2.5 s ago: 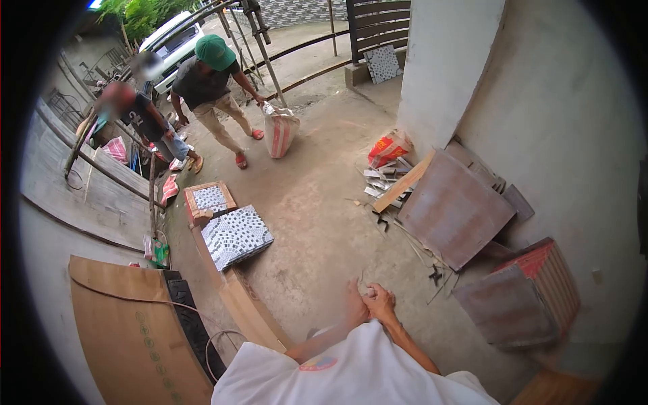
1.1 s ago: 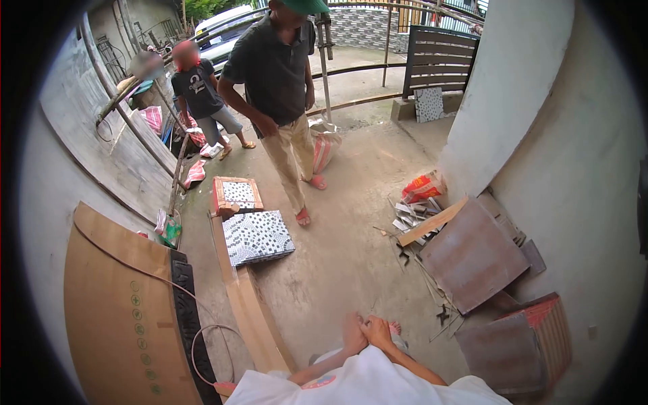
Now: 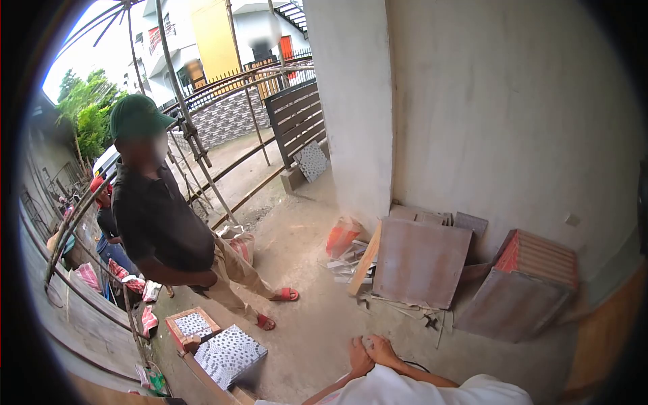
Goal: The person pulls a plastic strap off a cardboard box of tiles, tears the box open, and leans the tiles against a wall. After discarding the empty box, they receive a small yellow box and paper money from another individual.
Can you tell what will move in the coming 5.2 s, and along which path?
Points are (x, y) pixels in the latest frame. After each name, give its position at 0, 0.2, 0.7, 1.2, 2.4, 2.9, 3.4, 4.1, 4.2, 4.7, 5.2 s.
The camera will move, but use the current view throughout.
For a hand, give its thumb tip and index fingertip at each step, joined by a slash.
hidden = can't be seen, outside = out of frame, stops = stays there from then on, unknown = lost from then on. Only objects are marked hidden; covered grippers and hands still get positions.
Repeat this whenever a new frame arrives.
small yellow box: hidden hidden hidden (281, 334) (356, 336) (364, 339) (359, 345) (369, 339) (362, 331) (361, 337) (360, 331)
left hand: (373, 350)/(362, 336) (364, 353)/(355, 342) (359, 364)/(341, 353) (353, 357)/(346, 355) (365, 336)/(355, 331) (367, 321)/(360, 321) (344, 326)/(349, 328) (333, 311)/(355, 306) (331, 314)/(350, 308) (350, 332)/(346, 330) (348, 326)/(351, 324)
right hand: (366, 346)/(367, 340) (357, 352)/(357, 345) (351, 365)/(350, 357) (366, 364)/(365, 357) (369, 350)/(359, 325) (371, 350)/(363, 327) (363, 353)/(359, 332) (369, 341)/(372, 317) (368, 337)/(362, 315) (371, 341)/(357, 322) (373, 335)/(361, 315)

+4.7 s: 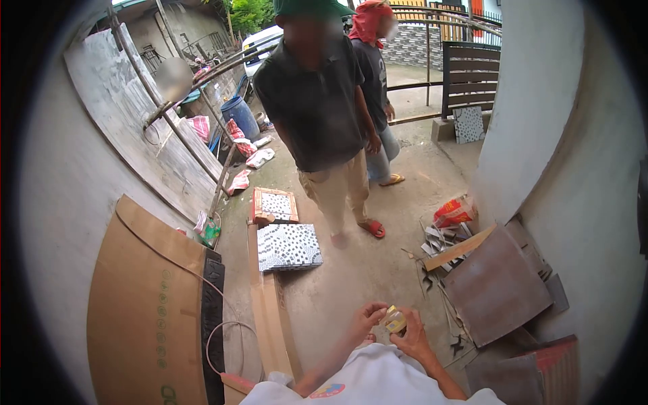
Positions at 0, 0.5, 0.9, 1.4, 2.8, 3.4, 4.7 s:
small yellow box: (394, 320) (399, 315) (399, 321) (397, 322) (401, 330) (419, 325) (412, 312)
pink paper money: hidden hidden hidden hidden (370, 194) (360, 221) (374, 299)
left hand: (387, 313)/(387, 306) (391, 306)/(395, 305) (393, 310)/(397, 309) (390, 313)/(395, 312) (362, 279)/(372, 273) (330, 224)/(356, 221) (376, 284)/(381, 287)
right hand: (395, 334)/(400, 310) (401, 331)/(408, 307) (399, 340)/(410, 312) (396, 341)/(406, 315) (395, 345)/(406, 319) (415, 338)/(428, 313) (406, 328)/(419, 302)

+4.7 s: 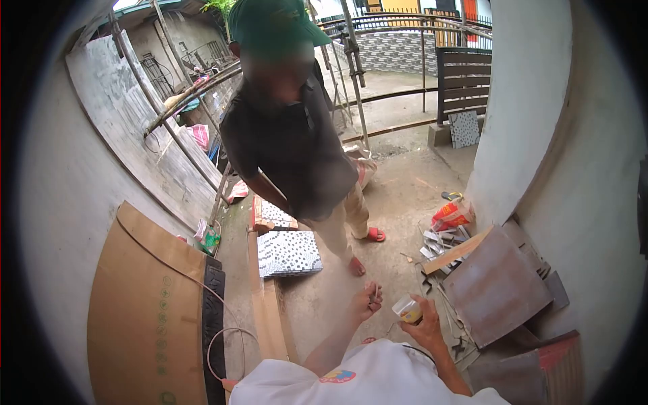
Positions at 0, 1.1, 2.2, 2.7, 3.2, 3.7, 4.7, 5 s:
small yellow box: (408, 310) (418, 315) (425, 307) (416, 307) (414, 307) (411, 304) (422, 317) (406, 334)
pink paper money: (372, 299) (388, 335) (388, 304) hidden hidden hidden (361, 344) (364, 350)
left hand: (372, 284)/(377, 286) (380, 323)/(386, 329) (382, 294)/(390, 292) (375, 343)/(380, 340) (371, 344)/(367, 342) (360, 357)/(360, 356) (367, 345)/(371, 347) (372, 334)/(379, 341)
right hand: (402, 324)/(413, 298) (410, 328)/(424, 302) (414, 316)/(433, 291) (405, 319)/(425, 293) (402, 318)/(420, 290) (398, 318)/(417, 289) (410, 326)/(426, 298) (399, 343)/(412, 318)

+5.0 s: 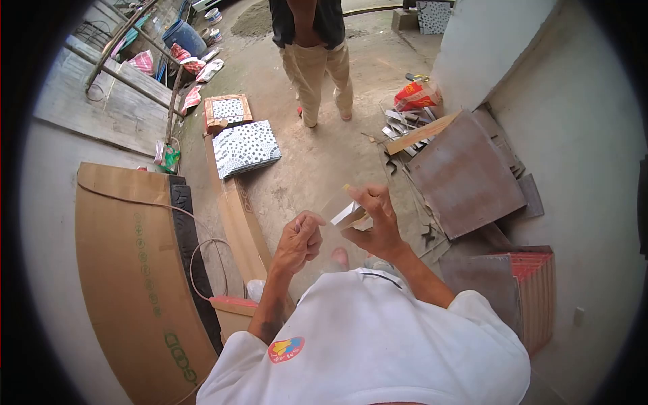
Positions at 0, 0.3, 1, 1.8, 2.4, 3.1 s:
small yellow box: (349, 214) (328, 236) (353, 272) (452, 355) (487, 338) (506, 285)
pink paper money: (311, 237) (315, 245) (326, 265) (444, 356) (477, 340) (489, 287)
left hand: (311, 216)/(322, 224) (294, 229)/(309, 233) (340, 278)/(343, 270) (447, 361)/(444, 352) (477, 342)/(479, 332) (494, 296)/(494, 285)
right hand: (344, 226)/(352, 191) (321, 246)/(329, 214) (340, 289)/(363, 273) (456, 358)/(451, 353) (488, 345)/(484, 340) (501, 294)/(505, 289)

